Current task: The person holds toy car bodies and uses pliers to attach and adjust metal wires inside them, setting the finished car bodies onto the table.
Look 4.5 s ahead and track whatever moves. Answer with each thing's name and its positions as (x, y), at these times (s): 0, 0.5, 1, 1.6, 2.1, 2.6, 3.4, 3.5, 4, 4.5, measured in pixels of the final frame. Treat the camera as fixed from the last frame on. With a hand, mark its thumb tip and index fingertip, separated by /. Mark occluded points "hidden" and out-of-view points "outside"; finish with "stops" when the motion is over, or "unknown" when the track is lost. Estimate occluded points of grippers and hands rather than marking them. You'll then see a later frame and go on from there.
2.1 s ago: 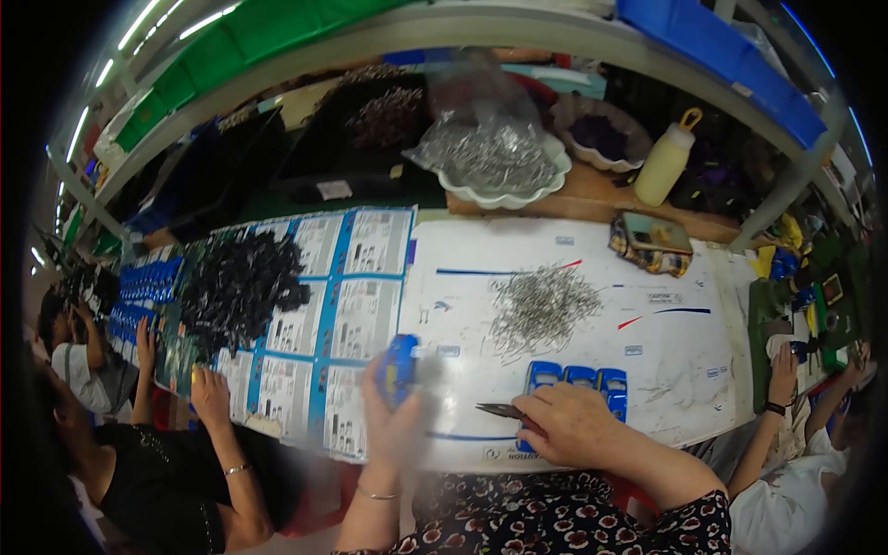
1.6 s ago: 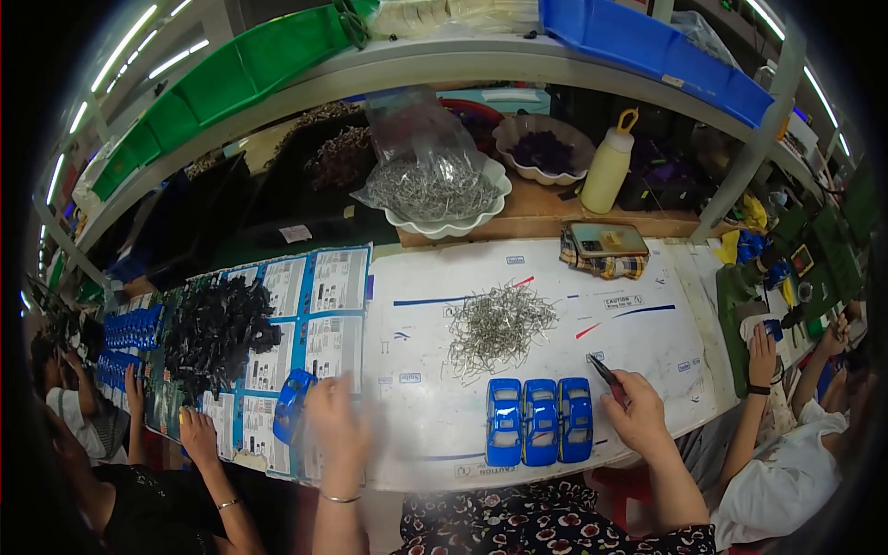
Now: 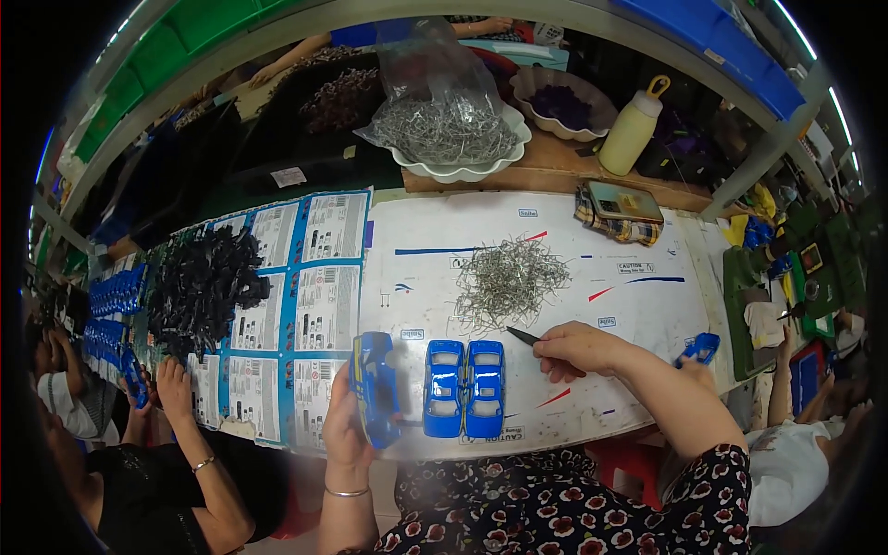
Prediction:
red-handled pliers: (530, 340) (531, 361) (522, 360) (498, 389) (495, 394) (495, 399) (479, 393) (477, 397) (485, 403) (472, 413)
blue toy car body: (376, 390) (388, 382) (451, 360) (424, 383) (420, 389) (420, 393) (407, 361) (406, 364) (404, 385) (390, 396)
left hand: (352, 391)/(359, 354) (381, 400)/(387, 347) (456, 375)/(446, 321) (402, 397)/(434, 352) (397, 401)/(431, 358) (394, 408)/(430, 360) (374, 377)/(364, 324) (374, 378)/(365, 322) (447, 421)/(376, 342) (432, 420)/(398, 357)
right hand: (536, 346)/(544, 365) (534, 379)/(534, 382) (536, 368)/(517, 379) (509, 413)/(506, 410) (506, 415)/(504, 412) (504, 421)/(503, 410) (487, 421)/(489, 410) (484, 421)/(489, 409) (497, 427)/(501, 408) (493, 436)/(491, 409)

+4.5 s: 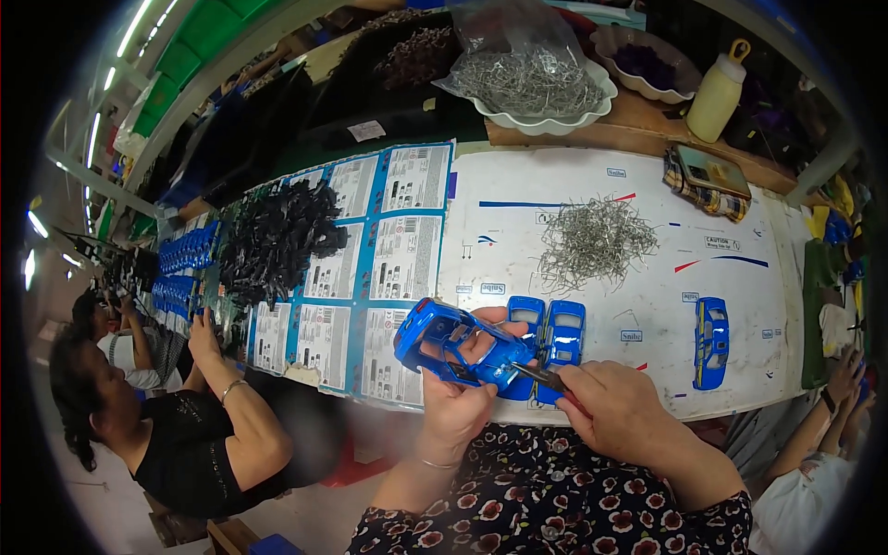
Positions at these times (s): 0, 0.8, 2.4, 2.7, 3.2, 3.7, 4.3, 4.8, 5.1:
red-handled pliers: (545, 377) (541, 377) (536, 367) (587, 340) (649, 319) (639, 320) (587, 362) (571, 376) (569, 381)
blue toy car body: (463, 348) (473, 351) (488, 348) (442, 312) (369, 295) (370, 314) stops
blue toy car body: (523, 340) (523, 340) (523, 340) (523, 340) (523, 340) (521, 343) (527, 368) (512, 383) (496, 375)
left hand: (503, 380)/(477, 309) (493, 368)/(459, 307) (498, 373)/(479, 319) (445, 343)/(407, 295) (386, 321)/(364, 292) (529, 360)/(516, 313) (524, 407)/(523, 330) (504, 416)/(513, 342) (480, 399)/(500, 320)
right hand: (563, 405)/(566, 375) (562, 402)/(568, 380) (578, 385)/(574, 369) (610, 367)/(614, 345) (667, 340)/(669, 325) (659, 336)/(659, 328) (593, 390)/(593, 373) (579, 404)/(575, 384) (577, 411)/(574, 389)

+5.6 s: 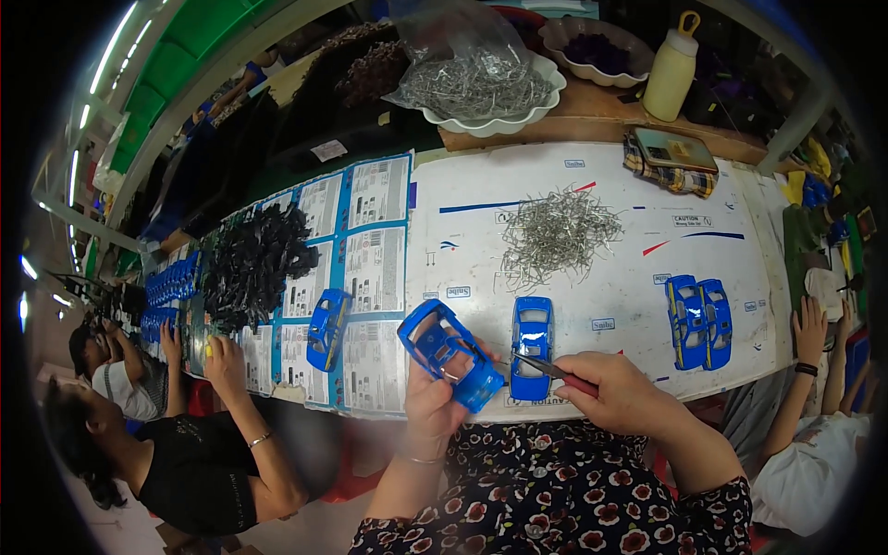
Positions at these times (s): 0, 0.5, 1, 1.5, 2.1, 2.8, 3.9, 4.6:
red-handled pliers: (549, 369) (524, 383) (522, 386) (520, 384) (502, 373) (495, 372) (616, 300) (610, 302)
blue toy car body: (451, 355) (441, 374) (439, 379) (442, 369) (451, 357) (472, 362) (335, 319) (328, 327)
blue toy car body: (531, 347) (531, 347) (531, 347) (531, 347) (531, 347) (531, 347) (531, 347) (521, 331)
left hand: (443, 384)/(445, 315) (434, 417)/(413, 324) (480, 403)/(421, 327) (469, 383)/(428, 325) (470, 381)/(461, 340) (472, 389)/(456, 336) (351, 335)/(319, 311) (532, 358)/(510, 297)
right hand: (560, 395)/(557, 376) (547, 403)/(544, 383) (547, 404)/(542, 384) (551, 400)/(542, 380) (547, 384)/(539, 365) (541, 382)/(534, 367) (627, 326)/(632, 307) (626, 320)/(630, 313)

